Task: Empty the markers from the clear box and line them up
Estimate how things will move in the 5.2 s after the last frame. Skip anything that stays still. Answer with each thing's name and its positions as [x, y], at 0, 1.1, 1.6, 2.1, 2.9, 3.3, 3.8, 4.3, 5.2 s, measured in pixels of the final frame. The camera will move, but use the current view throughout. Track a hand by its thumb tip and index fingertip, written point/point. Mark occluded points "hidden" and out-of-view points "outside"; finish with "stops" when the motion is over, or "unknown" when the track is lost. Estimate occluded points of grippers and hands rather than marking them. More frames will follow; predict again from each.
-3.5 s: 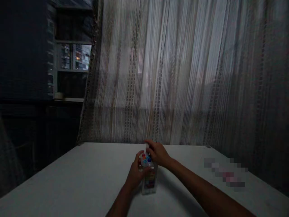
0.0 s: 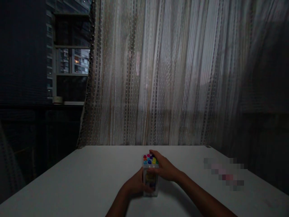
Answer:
clear plastic marker box: [150, 178] [148, 167] [149, 165] [150, 178] stops
left hand: [152, 194]/[153, 168] [135, 156]/[140, 159] [141, 159]/[144, 162] [148, 168]/[149, 171] [154, 178]/[151, 162] stops
right hand: [148, 171]/[148, 151] [157, 157]/[153, 157] [146, 170]/[152, 149] [148, 167]/[151, 152] [151, 168]/[150, 158] [153, 159]/[152, 156] [155, 157]/[156, 157] [155, 153]/[154, 156] [155, 156]/[155, 157]

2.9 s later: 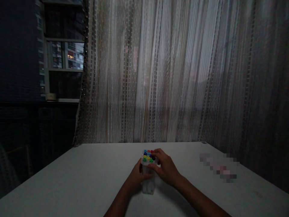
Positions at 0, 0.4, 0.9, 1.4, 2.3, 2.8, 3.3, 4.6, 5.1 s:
clear plastic marker box: [149, 175] [148, 175] [148, 175] [148, 175] [148, 174] [151, 174] [149, 173] [154, 161] [151, 169]
left hand: [152, 174]/[149, 159] [152, 174]/[150, 159] [152, 175]/[150, 159] [151, 174]/[149, 159] [151, 174]/[149, 158] [147, 168]/[151, 159] [152, 173]/[149, 155] [146, 159]/[141, 150] [147, 147]/[143, 143]
right hand: [149, 165]/[148, 155] [151, 155]/[150, 153] [153, 153]/[153, 154] [153, 150]/[152, 152] [153, 153]/[153, 153] [153, 153]/[150, 153] [150, 156]/[153, 153] [167, 154]/[163, 153] [164, 160]/[151, 166]

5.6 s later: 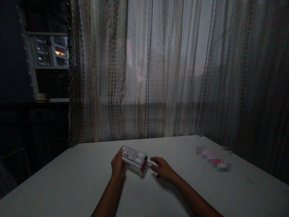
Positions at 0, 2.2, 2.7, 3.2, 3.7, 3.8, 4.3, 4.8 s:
clear plastic marker box: [134, 160] [139, 161] [139, 171] [140, 172] [142, 167] [143, 169] [145, 175] [143, 173]
white marker with dark green cap: [151, 163] [160, 183] stops
left hand: [123, 149]/[124, 150] [142, 159]/[138, 148] [140, 158]/[136, 149] [143, 165]/[137, 147] [144, 170]/[144, 152] [144, 172]/[145, 154] [145, 181]/[150, 162] [143, 175]/[147, 160]
right hand: [150, 166]/[148, 160] [138, 171]/[139, 151] [141, 165]/[142, 146] [143, 156]/[141, 150] [146, 151]/[145, 149] [147, 150]/[147, 152] [154, 156]/[154, 157] [152, 164]/[149, 161]

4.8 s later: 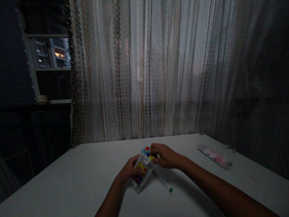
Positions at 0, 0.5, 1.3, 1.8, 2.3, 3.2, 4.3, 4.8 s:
clear plastic marker box: [144, 171] [143, 172] [144, 169] [145, 170] [145, 170] [145, 163] [147, 163] [142, 164]
white marker with yellow cap: hidden [151, 152] [161, 144] [157, 139] [149, 145] hidden [152, 181] hidden
white marker with lime-yellow cap: hidden [154, 152] [161, 135] [156, 125] [145, 140] hidden hidden hidden
left hand: [145, 173]/[148, 158] [144, 171]/[148, 158] [146, 173]/[144, 153] [148, 175]/[145, 154] [147, 174]/[145, 153] [147, 171]/[143, 151] [146, 170]/[148, 154] [139, 169]/[144, 155]
right hand: [153, 161]/[150, 159] [151, 154]/[152, 153] [167, 126]/[170, 130] [162, 122]/[163, 124] [153, 135]/[154, 136] [162, 165]/[160, 167] [151, 186]/[157, 162] [149, 186]/[155, 162]

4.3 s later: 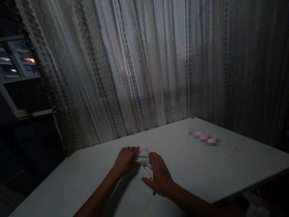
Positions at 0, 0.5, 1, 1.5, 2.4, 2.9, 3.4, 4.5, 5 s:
clear plastic marker box: [139, 157] [134, 159] [132, 161] [123, 168] [126, 170] [132, 167] [129, 154] [100, 176] [95, 165]
white marker with dark green cap: [148, 183] [148, 183] [148, 183] [149, 165] [150, 151] [154, 152] [154, 152] hidden hidden
white marker with yellow cap: [145, 172] hidden hidden hidden [150, 148] stops
white marker with red cap: hidden hidden [156, 156] [163, 156] [170, 162] [174, 166] stops
left hand: [139, 163]/[140, 148] [131, 165]/[135, 150] [133, 165]/[131, 151] [122, 172]/[121, 156] [125, 174]/[128, 156] [125, 175]/[126, 156] [125, 148]/[122, 137] [93, 178]/[88, 172] [97, 176]/[95, 173]
right hand: [145, 177]/[149, 154] [143, 177]/[147, 154] [139, 179]/[144, 155] [144, 175]/[146, 148] [154, 155]/[156, 152] [147, 149]/[143, 155] [141, 170]/[142, 152] [146, 168]/[150, 160] [142, 168]/[148, 151]

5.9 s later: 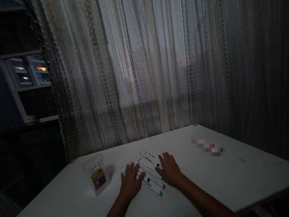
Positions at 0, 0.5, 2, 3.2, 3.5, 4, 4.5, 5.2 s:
white marker with lime-yellow cap: hidden hidden [151, 153] [156, 156] [153, 153] [158, 159] [166, 147] [169, 151]
white marker with red cap: [169, 180] [160, 184] [172, 182] stops
white marker with light green cap: [124, 169] [132, 164] hidden hidden hidden hidden hidden hidden
white marker with turquoise cap: [151, 187] [146, 192] [135, 196] stops
white marker with orange cap: [154, 180] [153, 183] [142, 185] [139, 182] stops
white marker with dark blue cap: [144, 177] [146, 180] hidden [136, 179] stops
white marker with sky blue cap: [152, 172] [151, 174] [148, 185] stops
white marker with pink cap: [149, 166] hidden [148, 175] stops
left hand: [141, 172]/[137, 164] [147, 172]/[143, 163] [143, 177]/[140, 165] [139, 172]/[137, 164] stops
right hand: [156, 169]/[158, 156] [151, 162]/[155, 155] [151, 164]/[150, 160] unknown

